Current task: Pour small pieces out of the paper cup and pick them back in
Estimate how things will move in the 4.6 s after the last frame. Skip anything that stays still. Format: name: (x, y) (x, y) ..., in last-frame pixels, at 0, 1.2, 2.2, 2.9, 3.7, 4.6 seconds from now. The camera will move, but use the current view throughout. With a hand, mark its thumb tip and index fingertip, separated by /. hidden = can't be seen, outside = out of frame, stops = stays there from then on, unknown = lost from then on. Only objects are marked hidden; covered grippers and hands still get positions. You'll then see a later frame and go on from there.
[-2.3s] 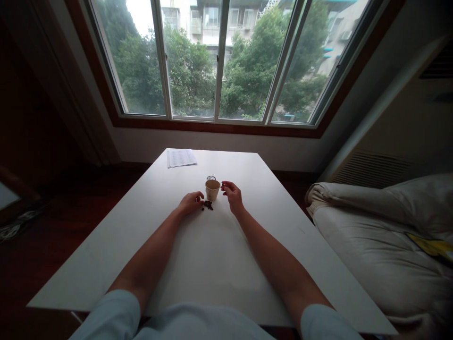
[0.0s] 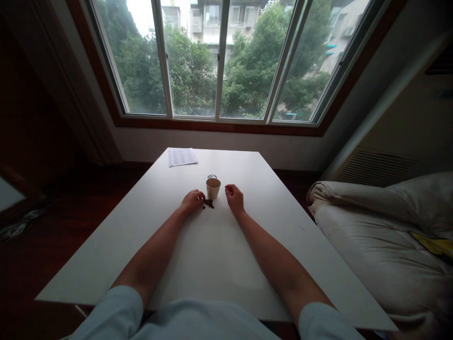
small dark bean: (226, 189) (225, 187) (222, 187) (213, 184) hidden hidden
small dark bean: hidden hidden (204, 199) (204, 199) (202, 192) (205, 184)
left hand: (202, 200)/(205, 200) (201, 201)/(206, 200) (202, 200)/(206, 200) (202, 200)/(206, 199) (201, 194)/(203, 191) (205, 183)/(205, 181)
right hand: (228, 189)/(226, 188) (227, 189)/(223, 188) (227, 191)/(220, 186) (218, 193)/(215, 184) (229, 189)/(227, 184) unknown

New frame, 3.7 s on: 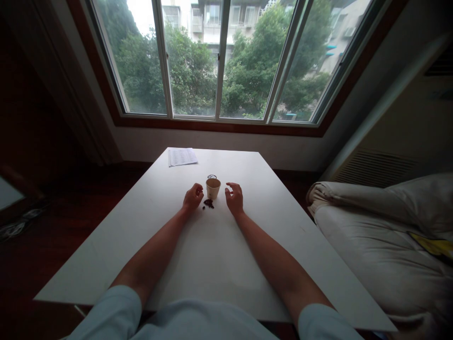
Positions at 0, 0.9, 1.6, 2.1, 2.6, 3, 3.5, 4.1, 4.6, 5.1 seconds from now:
small dark bean: (202, 193) (205, 184) (208, 184) hidden hidden hidden hidden hidden hidden hidden
small dark bean: hidden hidden hidden hidden (215, 203) (217, 201) (219, 199) (223, 194) (224, 194) (226, 190)
small dark bean: (203, 208) (203, 208) (203, 208) (203, 208) (204, 205) (203, 201) (202, 198) (202, 196) (204, 193) (204, 192)
left hand: (201, 194)/(203, 191) (204, 183)/(205, 181) (206, 183)/(208, 181) (205, 197)/(202, 199) (204, 204)/(204, 203) (203, 200)/(205, 200) (201, 198)/(203, 198) (201, 197)/(203, 196) (203, 194)/(205, 194) (204, 194)/(206, 194)

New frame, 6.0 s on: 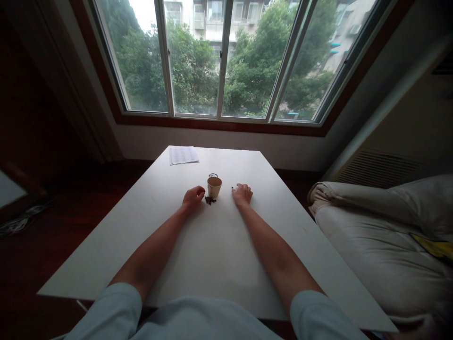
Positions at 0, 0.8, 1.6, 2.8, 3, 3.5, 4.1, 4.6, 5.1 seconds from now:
small dark bean: (232, 188) (229, 184) (220, 183) hidden hidden hidden hidden hidden hidden
left hand: (204, 193)/(205, 192) (204, 194)/(205, 193) (204, 193)/(205, 193) (202, 189)/(203, 186) (202, 186)/(202, 184) (201, 188)/(204, 185) (198, 188)/(199, 187) stops
right hand: (234, 189)/(237, 186) (231, 186)/(228, 185) (223, 185)/(220, 183) (229, 187)/(227, 186) stops

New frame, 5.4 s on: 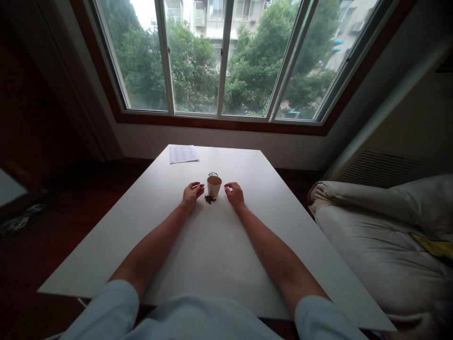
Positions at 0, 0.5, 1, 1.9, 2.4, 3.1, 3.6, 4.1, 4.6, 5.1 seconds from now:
small dark bean: (202, 187) (202, 188) (201, 186) (201, 185) (208, 182) (211, 180) (212, 181) hidden hidden hidden
left hand: (201, 185)/(199, 184) (202, 186)/(200, 185) (203, 186)/(200, 185) (202, 186)/(202, 184) (210, 192)/(212, 182) (211, 191)/(215, 181) (212, 193)/(215, 181) (210, 192)/(212, 181) (203, 194)/(205, 193) (207, 196)/(209, 196)
right hand: (227, 187)/(225, 187) (227, 187)/(225, 187) (227, 188)/(225, 187) (226, 188)/(224, 187) (226, 188)/(224, 187) (226, 188)/(224, 187) (226, 188)/(224, 187) (227, 188)/(224, 188) (217, 197)/(223, 201) (219, 197)/(221, 199)

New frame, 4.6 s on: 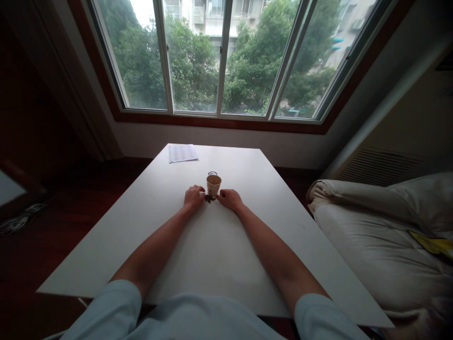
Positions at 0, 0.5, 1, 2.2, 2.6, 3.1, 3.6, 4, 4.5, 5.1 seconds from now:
small dark bean: hidden (217, 197) (219, 196) (224, 185) (225, 183) (226, 182) (216, 181) hidden hidden hidden
left hand: (203, 194)/(205, 192) (207, 195)/(209, 195) (210, 198)/(214, 197) (206, 196)/(208, 197) stops
right hand: (217, 196)/(223, 200) (219, 196)/(221, 198) (220, 195)/(221, 195) (227, 186)/(224, 185) (228, 186)/(226, 185) (229, 184)/(225, 179) (219, 189)/(215, 181) (220, 188)/(217, 180) (223, 188)/(220, 187) (221, 198)/(217, 197)

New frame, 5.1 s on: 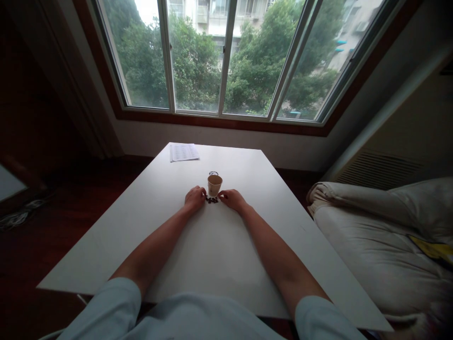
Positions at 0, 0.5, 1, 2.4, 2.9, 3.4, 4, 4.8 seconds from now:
small dark bean: (205, 195) (206, 194) (207, 193) (206, 196) (207, 195) (207, 195) (206, 192) (199, 182)
small dark bean: (218, 197) (220, 197) (224, 194) (228, 183) (224, 179) (230, 185) (228, 186) (226, 187)
left hand: (203, 196)/(206, 195) (206, 195)/(207, 194) (204, 195)/(209, 193) (206, 196)/(207, 196) (207, 196)/(209, 195) (207, 195)/(208, 195) (205, 193)/(208, 193) (196, 183)/(201, 183)
right hand: (222, 198)/(219, 197) (221, 199)/(218, 198) (225, 195)/(224, 195) (229, 184)/(229, 183) (225, 181)/(224, 179) (232, 184)/(230, 182) (230, 187)/(227, 185) (229, 189)/(226, 187)

